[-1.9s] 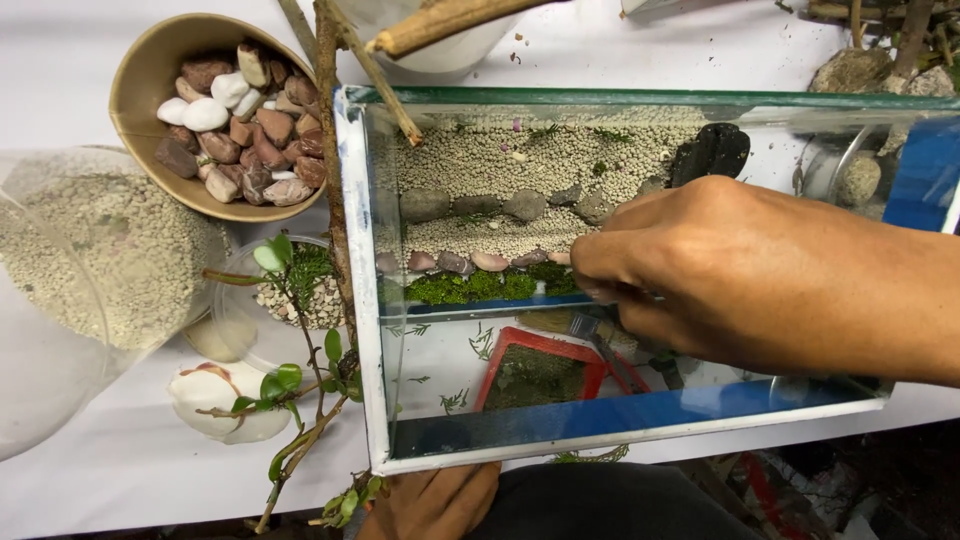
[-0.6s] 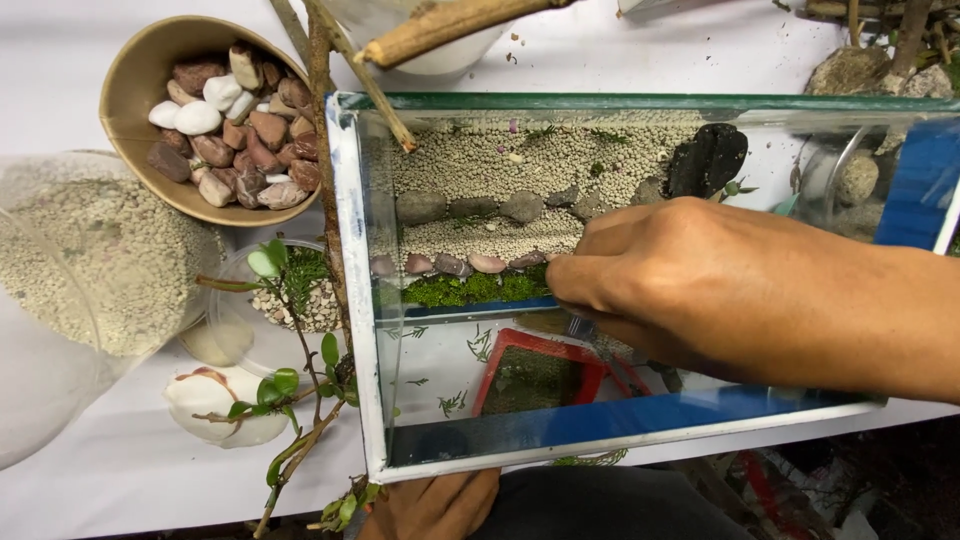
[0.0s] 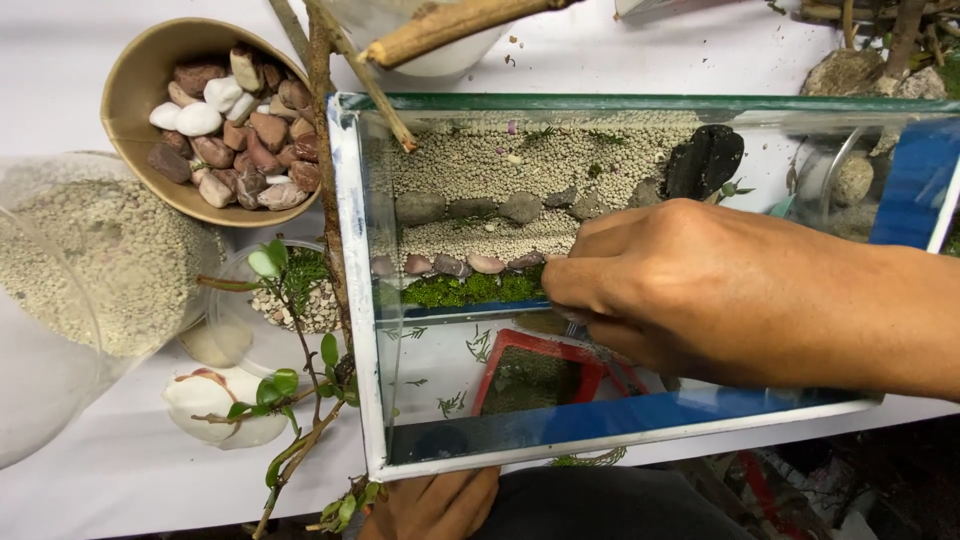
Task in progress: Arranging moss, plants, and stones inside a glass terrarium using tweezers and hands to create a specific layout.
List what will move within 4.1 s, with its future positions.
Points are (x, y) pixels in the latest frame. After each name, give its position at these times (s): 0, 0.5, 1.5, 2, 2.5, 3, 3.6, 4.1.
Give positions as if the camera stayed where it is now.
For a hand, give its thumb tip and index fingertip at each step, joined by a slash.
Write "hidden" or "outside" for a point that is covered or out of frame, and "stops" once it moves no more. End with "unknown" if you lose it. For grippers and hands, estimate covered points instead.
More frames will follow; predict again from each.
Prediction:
right hand: (564, 321)/(616, 319) (613, 307)/(595, 310) (586, 310)/(598, 311) (581, 309)/(607, 314) (570, 314)/(592, 314) (569, 307)/(591, 305) (571, 295)/(593, 304) (568, 299)/(586, 305)

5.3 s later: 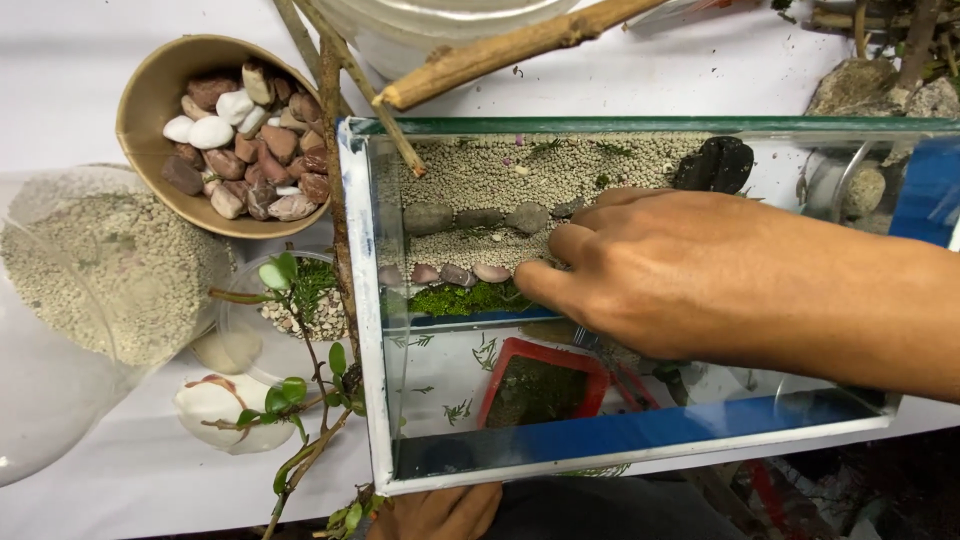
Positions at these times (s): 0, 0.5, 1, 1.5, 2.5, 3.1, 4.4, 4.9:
right hand: (603, 296)/(570, 293) (569, 292)/(555, 290) (571, 293)/(570, 302) (578, 307)/(539, 289) (575, 312)/(535, 288) (567, 300)/(502, 275) (589, 282)/(563, 281) (579, 300)/(572, 298)

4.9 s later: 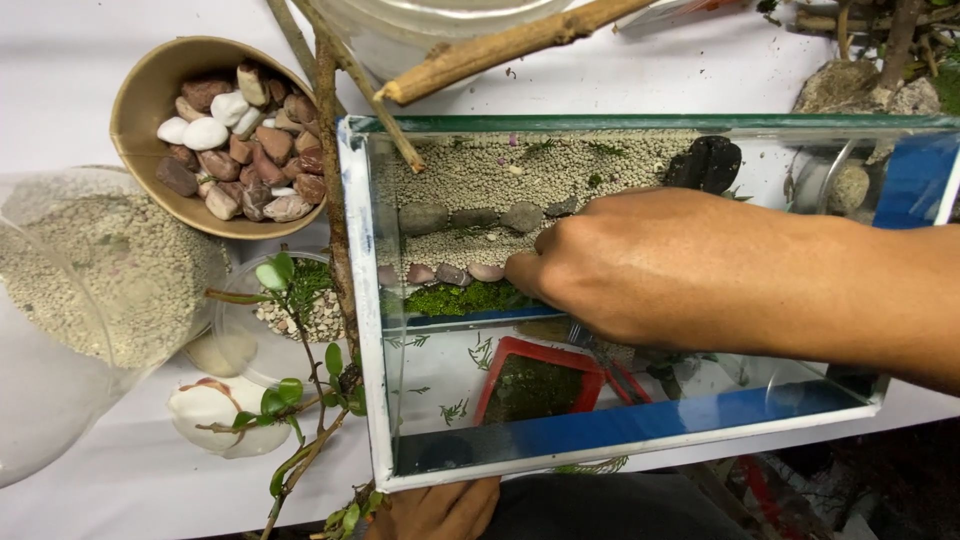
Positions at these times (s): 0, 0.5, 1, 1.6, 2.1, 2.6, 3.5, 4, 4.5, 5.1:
metal tweezers: hidden hidden hidden hidden (523, 274) (513, 278) (489, 281) (493, 286) (506, 285) (503, 297)
left hand: (493, 484)/(500, 463) (492, 487)/(499, 464) (494, 488)/(497, 472) (496, 494)/(497, 475) (497, 494)/(499, 470) (496, 491)/(498, 471) (497, 495)/(500, 475) (500, 493)/(500, 474) (496, 492)/(499, 474) (505, 492)/(501, 488)
right hand: (573, 296)/(566, 295) (566, 288)/(563, 288) (566, 292)/(571, 294) (574, 273)/(572, 276) (579, 260)/(578, 273) (550, 272)/(565, 273) (554, 296)/(542, 277) (557, 313)/(547, 291) (556, 294)/(561, 293) (538, 300)/(590, 307)

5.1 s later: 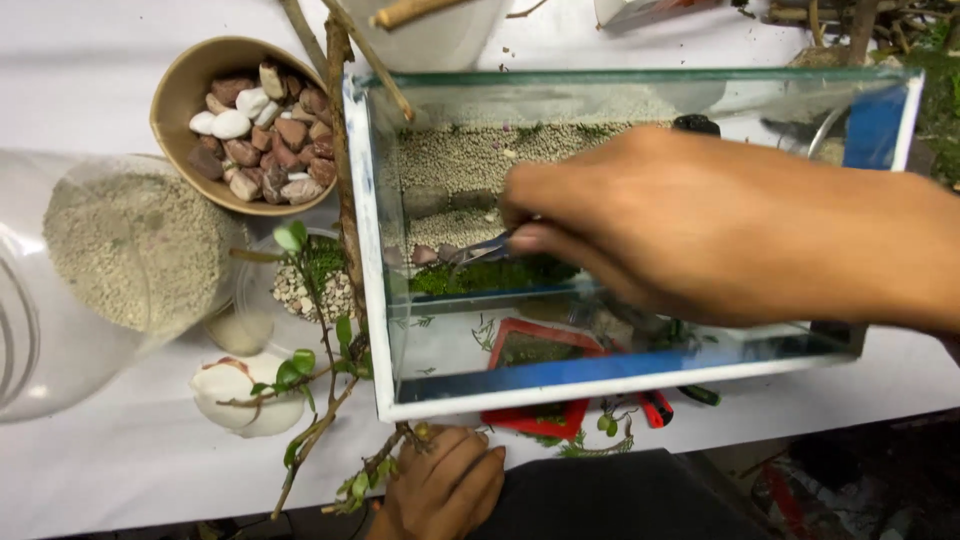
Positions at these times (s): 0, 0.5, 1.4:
metal tweezers: (489, 246) (669, 447) (566, 407)
right hand: (520, 247)/(569, 253) (690, 479)/(681, 437) (597, 411)/(582, 395)

